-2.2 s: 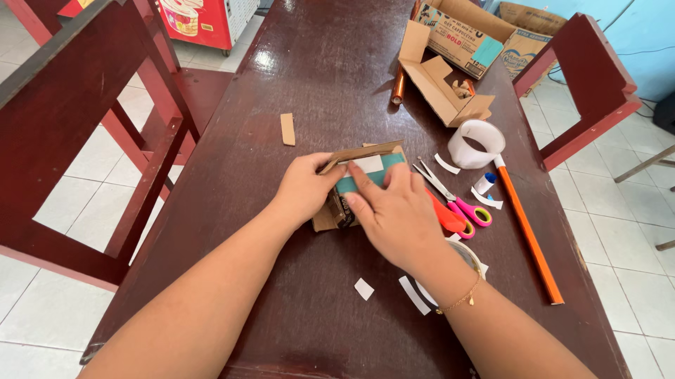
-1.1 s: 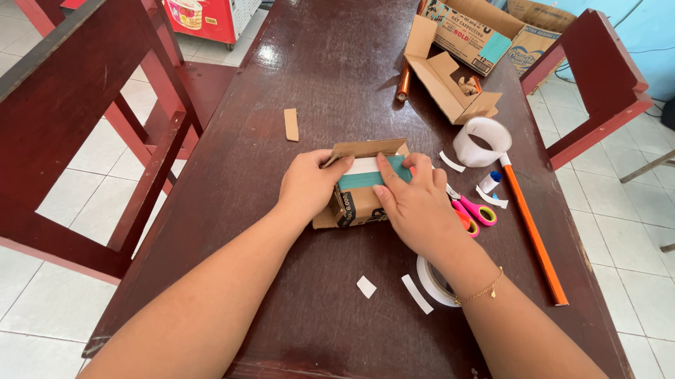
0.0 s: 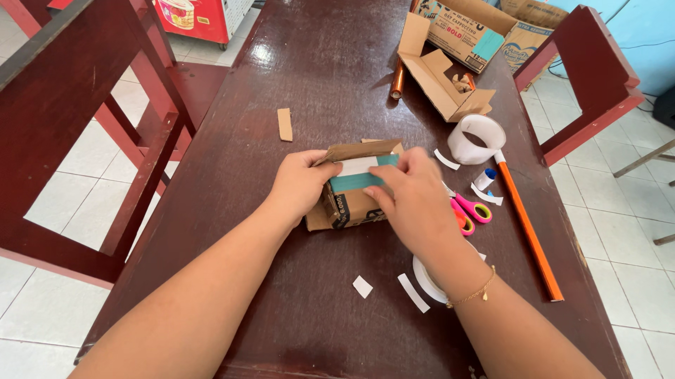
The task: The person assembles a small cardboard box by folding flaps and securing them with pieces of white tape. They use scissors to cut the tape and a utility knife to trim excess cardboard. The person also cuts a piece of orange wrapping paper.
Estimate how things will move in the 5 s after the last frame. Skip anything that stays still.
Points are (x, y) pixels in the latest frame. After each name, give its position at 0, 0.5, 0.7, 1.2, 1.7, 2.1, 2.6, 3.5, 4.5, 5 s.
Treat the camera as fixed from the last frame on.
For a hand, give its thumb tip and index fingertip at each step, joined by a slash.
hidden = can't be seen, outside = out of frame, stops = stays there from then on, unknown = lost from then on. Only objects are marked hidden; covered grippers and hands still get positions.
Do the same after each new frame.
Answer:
left hand: (338, 164)/(346, 160) (346, 186)/(352, 159) (350, 189)/(354, 156) (356, 195)/(360, 154) (358, 195)/(360, 155) (358, 196)/(360, 154) (358, 195)/(360, 155) (358, 197)/(361, 155) (359, 196)/(360, 154) (354, 200)/(363, 155)
right hand: (371, 194)/(375, 174) (367, 187)/(363, 174) (368, 179)/(368, 168) (364, 181)/(364, 170) (365, 181)/(365, 172) (364, 183)/(364, 173) (366, 183)/(365, 173) (365, 182)/(366, 176) (369, 183)/(370, 175) (370, 186)/(377, 185)

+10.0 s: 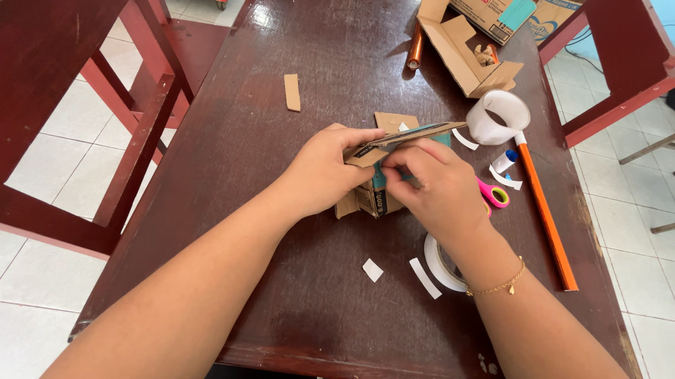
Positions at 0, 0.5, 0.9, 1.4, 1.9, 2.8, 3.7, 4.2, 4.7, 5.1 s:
small cardboard box with teal stripe: (382, 174) (382, 173) (382, 174) (383, 174) (384, 173) (395, 170) (397, 185) (397, 131) (381, 122) (389, 146)
left hand: (372, 171)/(384, 134) (371, 172)/(382, 134) (374, 172)/(383, 134) (374, 171)/(383, 132) (374, 171)/(382, 133) (374, 169)/(377, 133) (361, 184)/(378, 145) (289, 65)/(353, 81) (366, 144)/(360, 88) (375, 172)/(380, 111)
right hand: (387, 172)/(392, 162) (388, 172)/(392, 162) (388, 171)/(392, 162) (392, 171)/(396, 161) (389, 169)/(395, 158) (453, 141)/(457, 141) (426, 193)/(414, 135) (434, 137)/(425, 110) (472, 135)/(450, 95) (463, 134)/(437, 108)

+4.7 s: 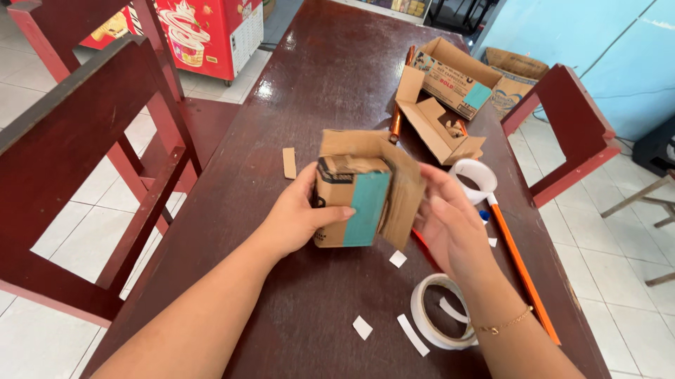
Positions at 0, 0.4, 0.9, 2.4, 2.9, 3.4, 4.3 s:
small cardboard box with teal stripe: (364, 192) (371, 212) (368, 214) (344, 207) (342, 211) (352, 214) (375, 215)
left hand: (352, 211)/(346, 164) (360, 234)/(363, 182) (360, 236)/(361, 182) (353, 191)/(342, 175) (333, 177)/(332, 173) (365, 195)/(345, 180) (390, 238)/(363, 189)
right hand: (437, 202)/(418, 170) (432, 201)/(409, 180) (408, 205)/(389, 189) (373, 223)/(370, 192) (363, 219)/(362, 185) (372, 214)/(378, 214) (389, 214)/(393, 186)

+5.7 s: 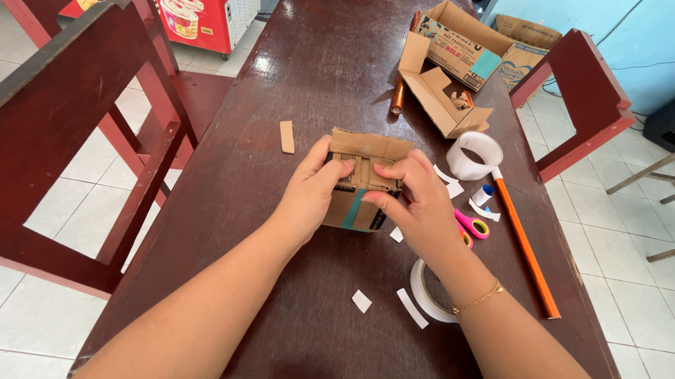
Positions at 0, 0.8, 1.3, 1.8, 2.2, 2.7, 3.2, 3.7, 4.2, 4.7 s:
small cardboard box with teal stripe: (363, 184) (354, 195) (359, 193) (353, 182) stops
white tape roll with yellow-printed core: (441, 290) (441, 290) (448, 285) (477, 227) (440, 234) (434, 237) (444, 236) (436, 278) (421, 280) (426, 254)
left hand: (347, 163)/(358, 147) (342, 162)/(352, 160) (336, 145)/(344, 150) (429, 283)/(387, 187) (443, 291)/(407, 180) (430, 295)/(416, 192) (433, 286)/(484, 300) (433, 374)/(427, 215) (435, 354)/(433, 261) (429, 308)/(416, 212)
right hand: (365, 198)/(377, 173) (365, 208)/(375, 175) (431, 260)/(427, 240) (491, 196)/(496, 181) (446, 208)/(468, 202) (483, 214)/(482, 184) (511, 250)/(441, 205) (463, 220)/(430, 232) (479, 210)/(439, 200) (458, 228)/(457, 220)

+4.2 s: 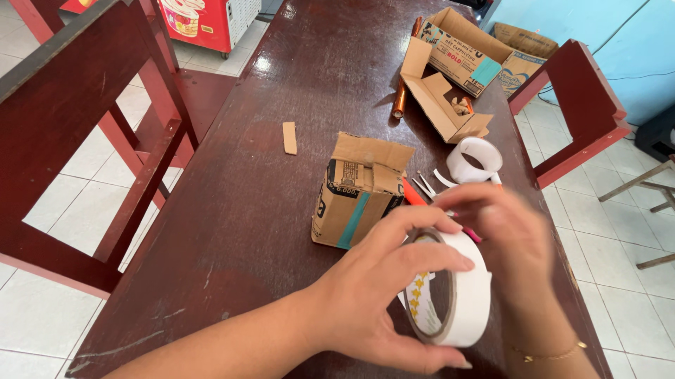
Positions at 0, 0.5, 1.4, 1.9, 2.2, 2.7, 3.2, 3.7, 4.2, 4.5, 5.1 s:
white tape roll with yellow-printed core: (447, 286) (450, 261) (446, 244) (450, 244) (451, 248) (447, 254) (442, 248) (446, 256) stops
pink-handled scissors: (432, 196) (432, 196) (432, 196) (461, 221) (467, 222) (469, 220) (496, 230) (520, 254) (517, 255) (507, 257) (503, 255)
left hand: (452, 362)/(454, 268) (445, 315)/(432, 217) (440, 266)/(442, 208) (438, 268)/(441, 192) (441, 282)/(444, 196) (444, 286)/(445, 198) (439, 279)/(438, 188) (434, 297)/(444, 196) (432, 306)/(446, 201) (433, 313)/(453, 208) (435, 314)/(453, 207)
right hand: (494, 217)/(452, 206) (473, 234)/(472, 226) (495, 186)/(487, 180) (468, 248)/(471, 221) (474, 249)/(473, 222) (482, 240)/(479, 222) (512, 263)/(488, 228) (566, 293)/(519, 249) (557, 294)/(516, 258) (544, 294)/(510, 259) (534, 272)/(510, 257)

